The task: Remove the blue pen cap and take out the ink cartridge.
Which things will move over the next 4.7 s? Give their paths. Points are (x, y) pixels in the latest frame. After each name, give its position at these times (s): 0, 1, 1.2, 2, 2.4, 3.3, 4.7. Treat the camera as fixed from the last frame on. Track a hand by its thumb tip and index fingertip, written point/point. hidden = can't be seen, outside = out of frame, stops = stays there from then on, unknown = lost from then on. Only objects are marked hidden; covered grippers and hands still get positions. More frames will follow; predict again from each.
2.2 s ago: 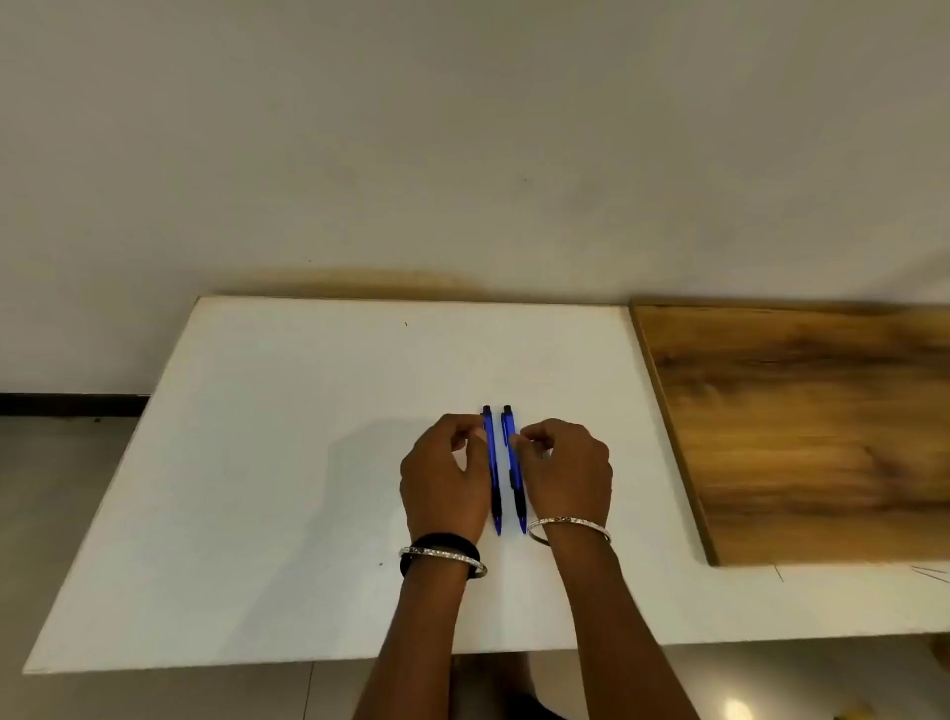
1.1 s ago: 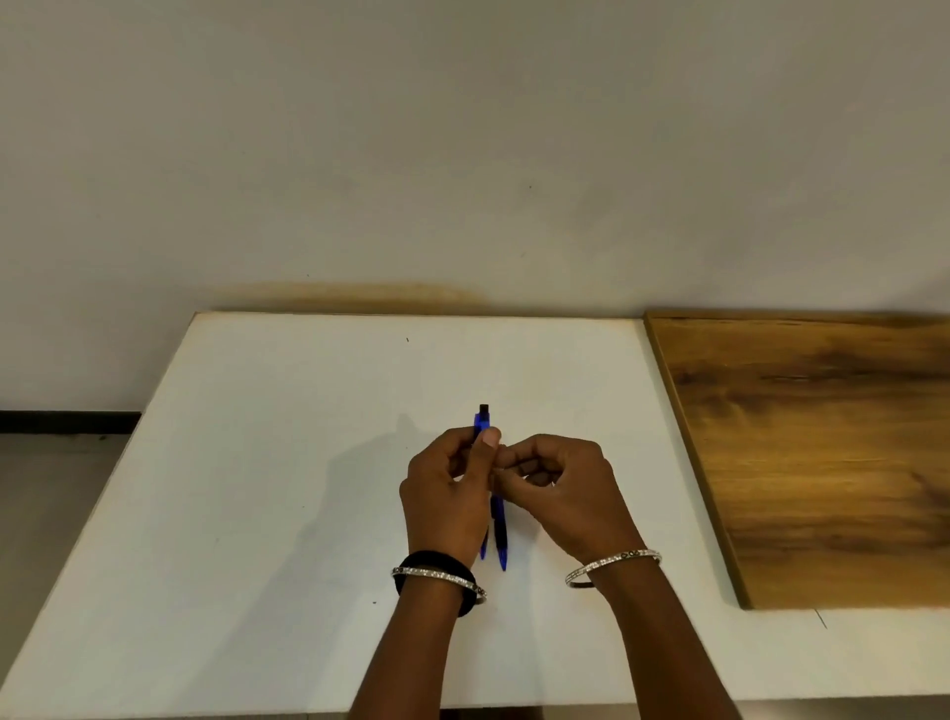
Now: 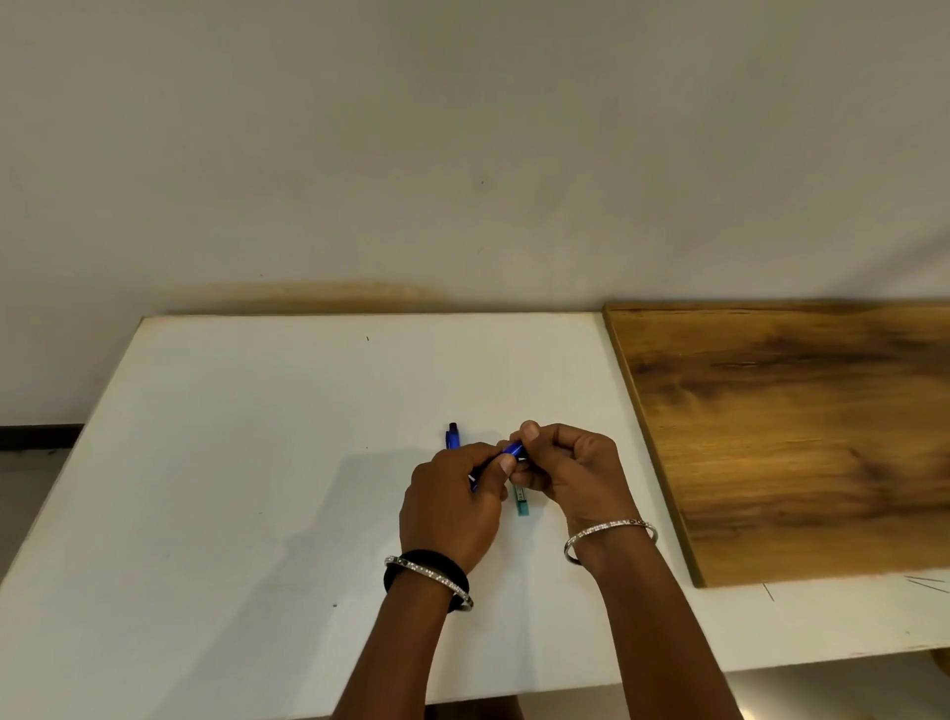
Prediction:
blue mechanical pencil: (484, 468) (471, 461) (470, 463) (467, 457) (464, 456) (457, 456) (462, 462)
teal lead refill tube: (520, 494) (520, 494) (520, 494) (520, 494) (520, 494) (513, 469) (501, 439)
small black pencil cap: (524, 441) hidden hidden (560, 461) (560, 461) hidden hidden
tiny pencil eraser plug: hidden (509, 430) (512, 433) (554, 455) (572, 464) hidden hidden
left hand: (505, 448)/(513, 448) (494, 439)/(494, 432) (499, 442)/(498, 433) (489, 434)/(495, 442) (482, 433)/(486, 442) (478, 432)/(471, 433) (499, 440)/(493, 447)
right hand: (527, 425)/(513, 437) (551, 407)/(549, 417) (516, 428)/(514, 427) (585, 452)/(582, 451) (591, 421)/(592, 432) (504, 468)/(527, 471) (510, 423)/(506, 424)

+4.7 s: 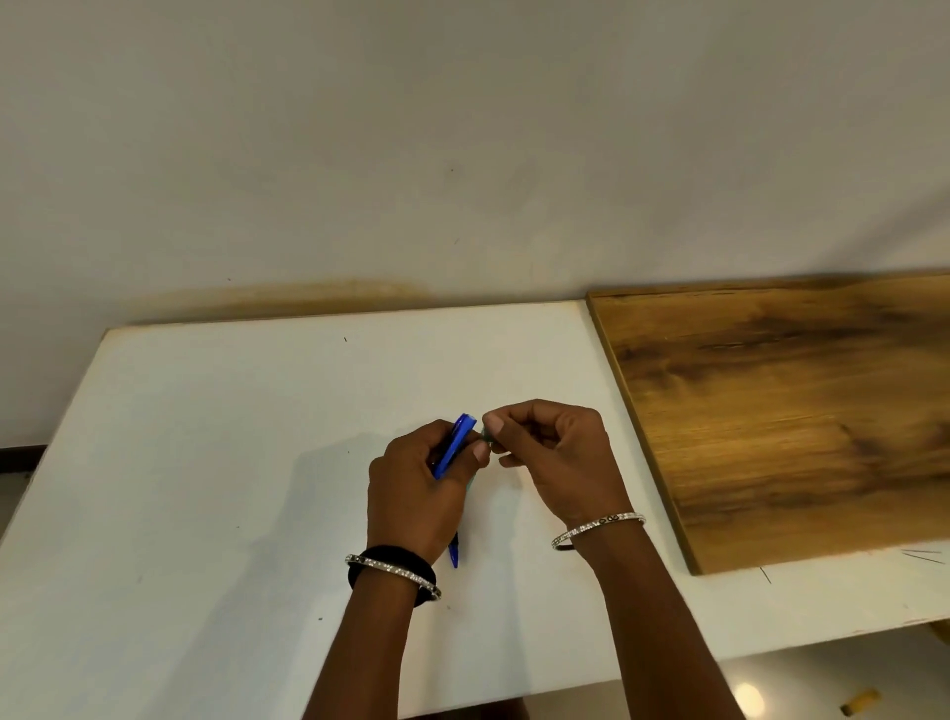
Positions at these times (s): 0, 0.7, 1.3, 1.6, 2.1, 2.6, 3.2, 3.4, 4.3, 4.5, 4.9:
blue mechanical pencil: (445, 462) (438, 460) (438, 462) (428, 453) (411, 448) (414, 450) (422, 450) (426, 454) (437, 469) (439, 472) (465, 473)
teal lead refill tube: (479, 436) (479, 434) (484, 437) (475, 447) (465, 432) (470, 435) (477, 439) (480, 439) (493, 447) (489, 454) (498, 466)
thin needle-like pencil lead: hidden hidden hidden hidden hidden hidden hidden hidden (518, 429) (541, 421) (546, 419)
left hand: (483, 436)/(477, 444) (477, 434)/(470, 436) (479, 437)/(470, 432) (484, 431)/(467, 428) (467, 422)/(452, 410) (465, 423)/(452, 409) (465, 426)/(459, 405) (468, 431)/(465, 422) (486, 450)/(476, 446) (485, 457)/(473, 464) (493, 463)/(474, 477)
right hand: (493, 418)/(490, 419) (517, 429)/(518, 434) (501, 420)/(497, 419) (502, 442)/(492, 436) (502, 446)/(491, 432) (508, 440)/(503, 433) (508, 445)/(500, 432) (513, 437)/(507, 428) (542, 401)/(534, 409) (575, 391)/(564, 405) (580, 391)/(570, 403)

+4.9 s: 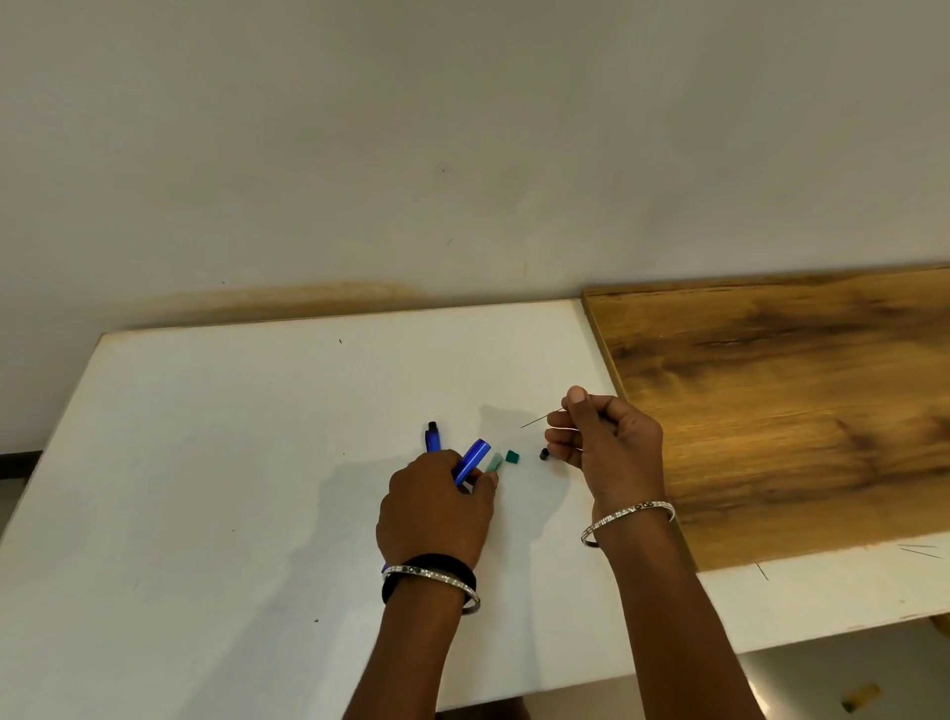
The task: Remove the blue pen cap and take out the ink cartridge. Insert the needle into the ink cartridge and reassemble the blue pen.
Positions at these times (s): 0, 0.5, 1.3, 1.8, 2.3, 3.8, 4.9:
blue mechanical pencil: (460, 474) (466, 480) (464, 453) (458, 455) (452, 453) (456, 452) (450, 459)
teal lead refill tube: (493, 466) (492, 474) (488, 493) stops
thin needle-like pencil lead: (540, 419) (536, 421) (524, 406) (501, 415) hidden hidden hidden
tiny pencil eraser plug: hidden hidden (556, 454) hidden hidden (496, 420) (490, 424)
left hand: (488, 463)/(469, 477) (497, 468)/(471, 472) (509, 432)/(494, 434) (498, 434)/(483, 423) (496, 429)/(488, 434) (489, 432)/(484, 419) (487, 433)/(477, 439)
right hand: (574, 389)/(564, 402) (570, 391)/(560, 404) (560, 368)/(550, 379) (525, 378)/(519, 387) (521, 387)/(514, 384) (504, 424)/(501, 407) (499, 429)/(494, 413)

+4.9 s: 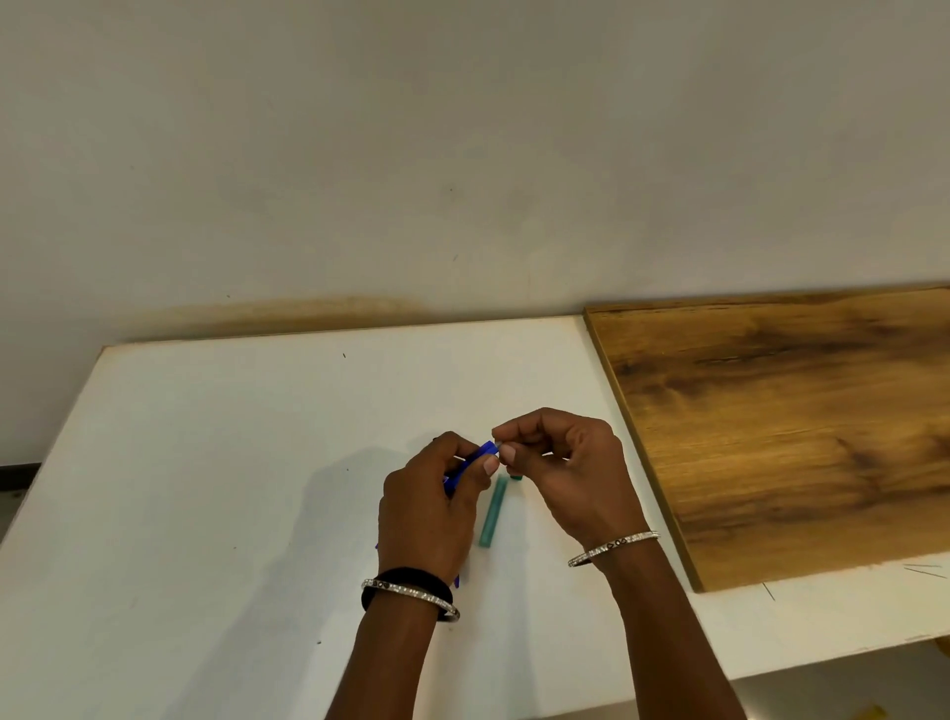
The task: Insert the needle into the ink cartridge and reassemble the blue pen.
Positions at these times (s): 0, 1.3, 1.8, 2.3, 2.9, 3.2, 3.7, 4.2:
blue mechanical pencil: (456, 477) (465, 473) (465, 475) (459, 470) (567, 462) (597, 482) (606, 476) (615, 472)
small black pencil cap: hidden (536, 430) (514, 442) (504, 439) (622, 404) (675, 444) (689, 447) (702, 446)
left hand: (494, 451)/(483, 456) (501, 451)/(497, 446) (503, 453)/(496, 447) (496, 451)/(492, 447) (545, 502)/(553, 481) (540, 514)/(565, 482) (533, 500)/(558, 477) (524, 499)/(545, 491)
right hand: (505, 447)/(500, 431) (544, 431)/(542, 420) (523, 439)/(512, 426) (509, 446)/(498, 425) (630, 391)/(606, 404) (653, 420)/(651, 425) (662, 417)/(661, 410) (676, 419)/(677, 408)

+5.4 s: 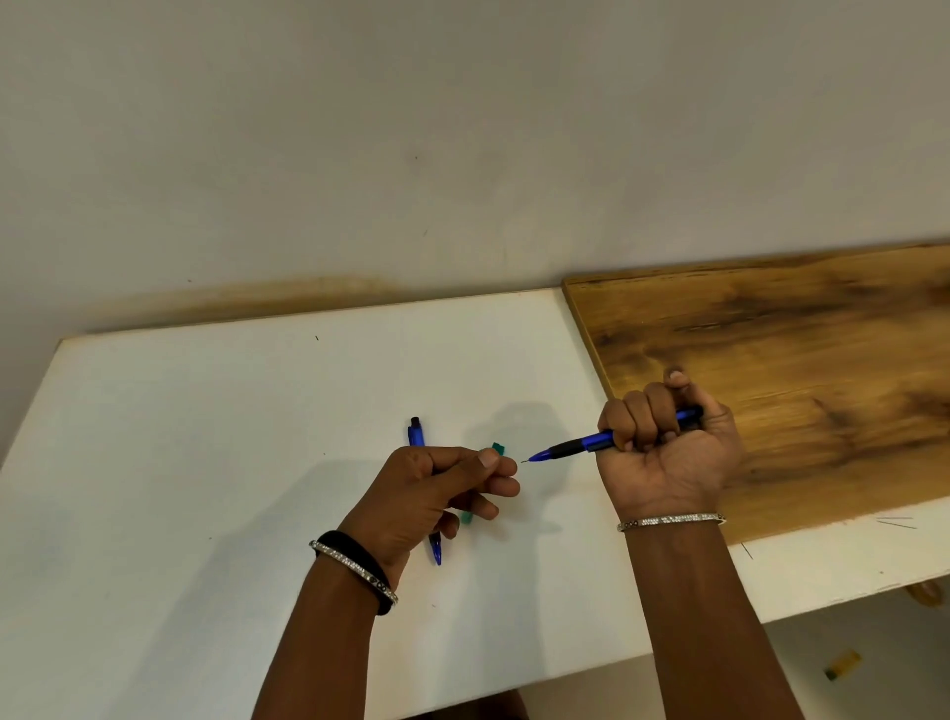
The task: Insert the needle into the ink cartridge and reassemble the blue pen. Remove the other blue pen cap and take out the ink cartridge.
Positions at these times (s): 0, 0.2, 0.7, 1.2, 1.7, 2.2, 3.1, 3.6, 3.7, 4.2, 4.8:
blue mechanical pencil: (607, 438) (606, 438) (609, 441) (603, 439) (559, 402) (492, 414) (414, 462) (407, 483) (417, 486) stops
blue mechanical pencil: (426, 490) (426, 490) (426, 490) (426, 490) (426, 490) (417, 488) (355, 437) (347, 438) (346, 440) (401, 446) (430, 449)
small black pencil cap: (698, 413) (696, 413) (698, 416) (692, 413) (620, 381) (485, 364) (407, 413) stops
small black pencil cap: (414, 422) (414, 422) (414, 422) (414, 422) (414, 422) (406, 424) (360, 378) (367, 385) (370, 385) (442, 401) (486, 412)
left hand: (493, 450)/(514, 468) (491, 450)/(516, 466) (491, 450)/(517, 464) (500, 455)/(525, 472) (425, 440)/(409, 454) (427, 465)/(407, 482) (375, 430)/(358, 437) (357, 435)/(356, 429) (362, 427)/(362, 421) (418, 426)/(444, 431) (452, 431)/(462, 428)
right hand: (674, 385)/(671, 386) (673, 387)/(671, 390) (678, 390)/(672, 392) (674, 388)/(665, 393) (578, 371)/(580, 350) (494, 395)/(481, 400) (407, 451)/(437, 456) (378, 472)/(429, 470) (386, 453)/(434, 460) (453, 403)/(449, 403) (490, 400)/(479, 409)

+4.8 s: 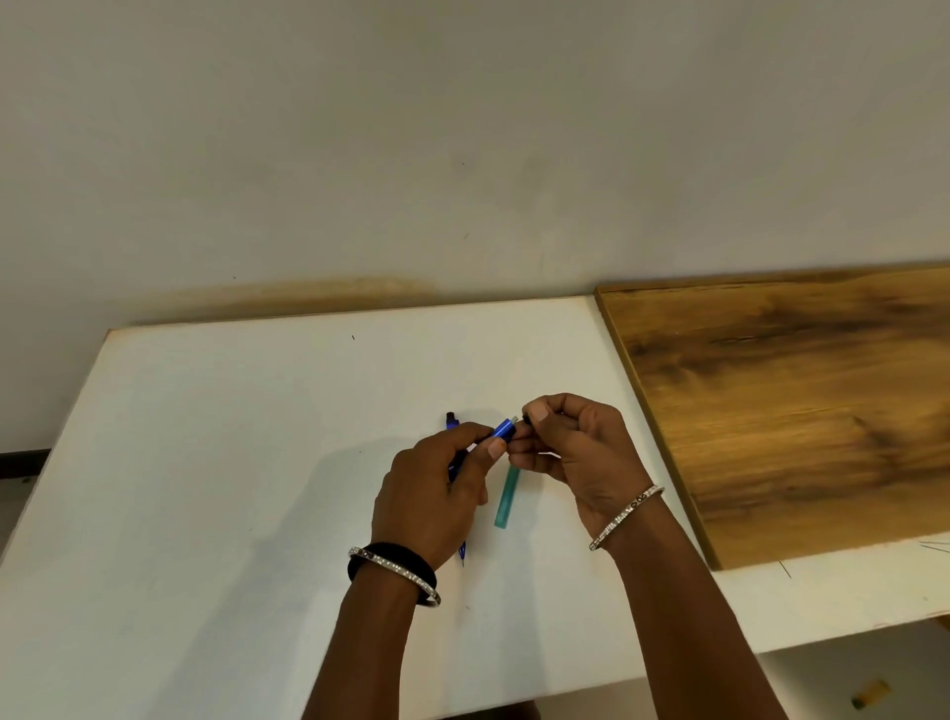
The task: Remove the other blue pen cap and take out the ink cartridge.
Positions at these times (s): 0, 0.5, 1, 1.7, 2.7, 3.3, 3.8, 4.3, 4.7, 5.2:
blue mechanical pencil: (478, 451) (478, 450) (482, 451) (486, 453) (469, 454) (449, 448) (451, 434) (438, 433) (424, 431) (414, 426)
teal lead refill tube: (508, 494) (508, 494) (508, 494) (508, 494) (515, 493) (513, 460) (491, 446) (491, 425) (481, 418) (474, 406)
small black pencil cap: (527, 417) hidden hidden (561, 445) hidden hidden hidden hidden hidden hidden
left hand: (495, 435)/(502, 432) (499, 433)/(502, 429) (507, 436)/(503, 433) (510, 434)/(505, 436) (493, 430)/(485, 428) (472, 420)/(471, 430) (472, 416)/(481, 441) (477, 420)/(475, 418) (468, 413)/(460, 410) (454, 395)/(446, 397)
right hand: (531, 406)/(518, 414) (556, 437)/(564, 434) (525, 413)/(523, 410) (585, 430)/(582, 430) (489, 473)/(529, 473) (493, 448)/(509, 455) (476, 437)/(492, 409) (515, 417)/(507, 418) (510, 422)/(499, 420) (504, 431)/(488, 424)

